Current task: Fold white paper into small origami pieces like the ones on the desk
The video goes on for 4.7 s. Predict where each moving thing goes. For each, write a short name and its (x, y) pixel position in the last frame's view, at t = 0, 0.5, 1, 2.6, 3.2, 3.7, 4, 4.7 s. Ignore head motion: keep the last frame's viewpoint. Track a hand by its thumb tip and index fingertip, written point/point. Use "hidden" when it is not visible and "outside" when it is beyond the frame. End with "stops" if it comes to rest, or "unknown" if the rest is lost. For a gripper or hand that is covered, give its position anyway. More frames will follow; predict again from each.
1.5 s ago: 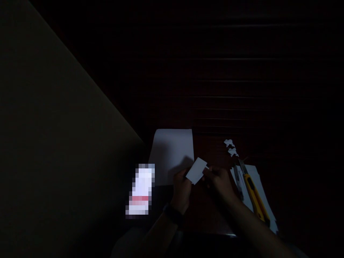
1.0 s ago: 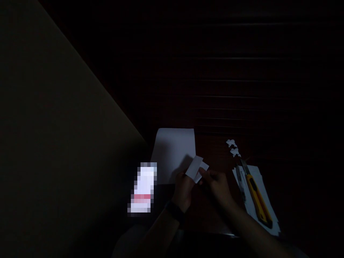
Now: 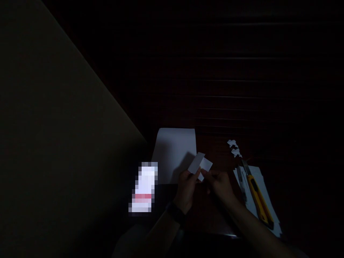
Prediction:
left hand: (200, 169)/(204, 171) (200, 169)/(204, 173) (201, 169)/(202, 167) (203, 171)/(206, 169) (202, 170)/(205, 167) (199, 169)/(203, 168) (198, 167)/(206, 168) (194, 162)/(199, 163)
right hand: (205, 170)/(203, 182) (204, 170)/(203, 182) (203, 173)/(201, 181) (218, 162)/(216, 174) (209, 168)/(208, 176) (205, 172)/(205, 179) (215, 165)/(212, 163) (216, 168)/(213, 178)

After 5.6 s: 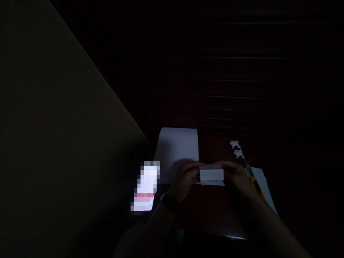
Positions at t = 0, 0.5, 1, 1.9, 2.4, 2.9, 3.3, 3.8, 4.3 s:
small folded white paper: (212, 175) (212, 178) (213, 187) (210, 171) (208, 173) (217, 181) (219, 186) (220, 187) (218, 188)
left hand: (201, 169)/(205, 165) (203, 169)/(207, 166) (210, 176)/(207, 181) (202, 165)/(208, 164) (206, 168)/(204, 163) (203, 167)/(203, 171) (204, 174)/(205, 177) (203, 175)/(207, 171) (206, 177)/(203, 180)
right hand: (220, 170)/(216, 165) (221, 170)/(216, 169) (217, 174)/(213, 168) (217, 167)/(219, 175) (214, 167)/(216, 178) (217, 175)/(212, 170) (218, 177)/(212, 172) (221, 175)/(214, 167) (217, 178)/(211, 170)

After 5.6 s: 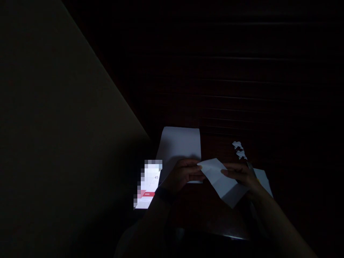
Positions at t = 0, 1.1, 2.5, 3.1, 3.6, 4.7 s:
small folded white paper: (221, 181) (211, 174) (211, 175) (208, 182) stops
left hand: (202, 168)/(204, 166) (206, 164)/(202, 169) (207, 166)/(205, 169) (210, 169)/(206, 166) (210, 169)/(203, 159) (198, 159)/(197, 157)
right hand: (224, 172)/(219, 164) (218, 170)/(214, 158) (217, 168)/(217, 174) (214, 172)/(216, 178) (212, 175)/(214, 180) (212, 176)/(213, 182)

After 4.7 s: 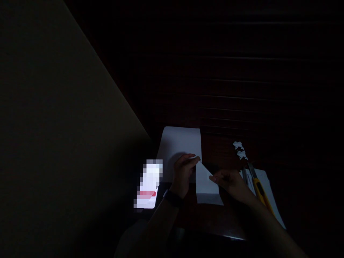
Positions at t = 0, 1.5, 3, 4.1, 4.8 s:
small folded white paper: (207, 184) (212, 194) (208, 214) (213, 187) (204, 174)
left hand: (199, 160)/(197, 157) (215, 186)/(207, 191) (213, 202)/(209, 204) (213, 178)/(210, 185) (203, 166)/(208, 168)
right hand: (213, 177)/(214, 183) (215, 172)/(217, 176) (216, 185)/(220, 193) (236, 168)/(229, 161) (214, 161)/(214, 151)

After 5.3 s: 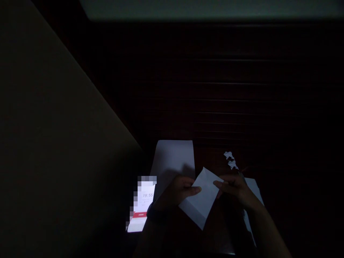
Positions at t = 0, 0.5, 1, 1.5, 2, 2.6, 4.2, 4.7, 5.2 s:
small folded white paper: (202, 197) (205, 200) (206, 201) (207, 169) (196, 162) (196, 162) (214, 167) (220, 164) (218, 166)
left hand: (201, 189)/(204, 191) (204, 189)/(209, 185) (206, 189)/(210, 184) (186, 164)/(195, 163) (199, 171)/(204, 171) (200, 170)/(203, 174) (209, 177)/(209, 170) (211, 178)/(212, 166) (207, 174)/(209, 167)
right hand: (217, 182)/(214, 188) (226, 189)/(216, 191) (222, 191)/(214, 185) (227, 175)/(220, 168) (211, 174)/(205, 167) (208, 176)/(205, 173) (214, 170)/(214, 172) unknown

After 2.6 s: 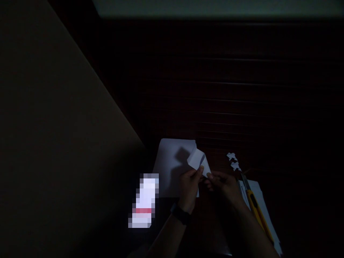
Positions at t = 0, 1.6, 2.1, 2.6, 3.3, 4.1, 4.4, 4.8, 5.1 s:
small folded white paper: (199, 162) (217, 167) (223, 165) (221, 166) (199, 161) stops
left hand: (203, 169)/(206, 174) (212, 177)/(212, 170) (214, 179)/(215, 167) (210, 174)/(212, 168) (200, 168)/(201, 171) (201, 169)/(200, 171) (202, 169)/(202, 177) stops
right hand: (210, 176)/(207, 173) (217, 171)/(217, 173) unknown

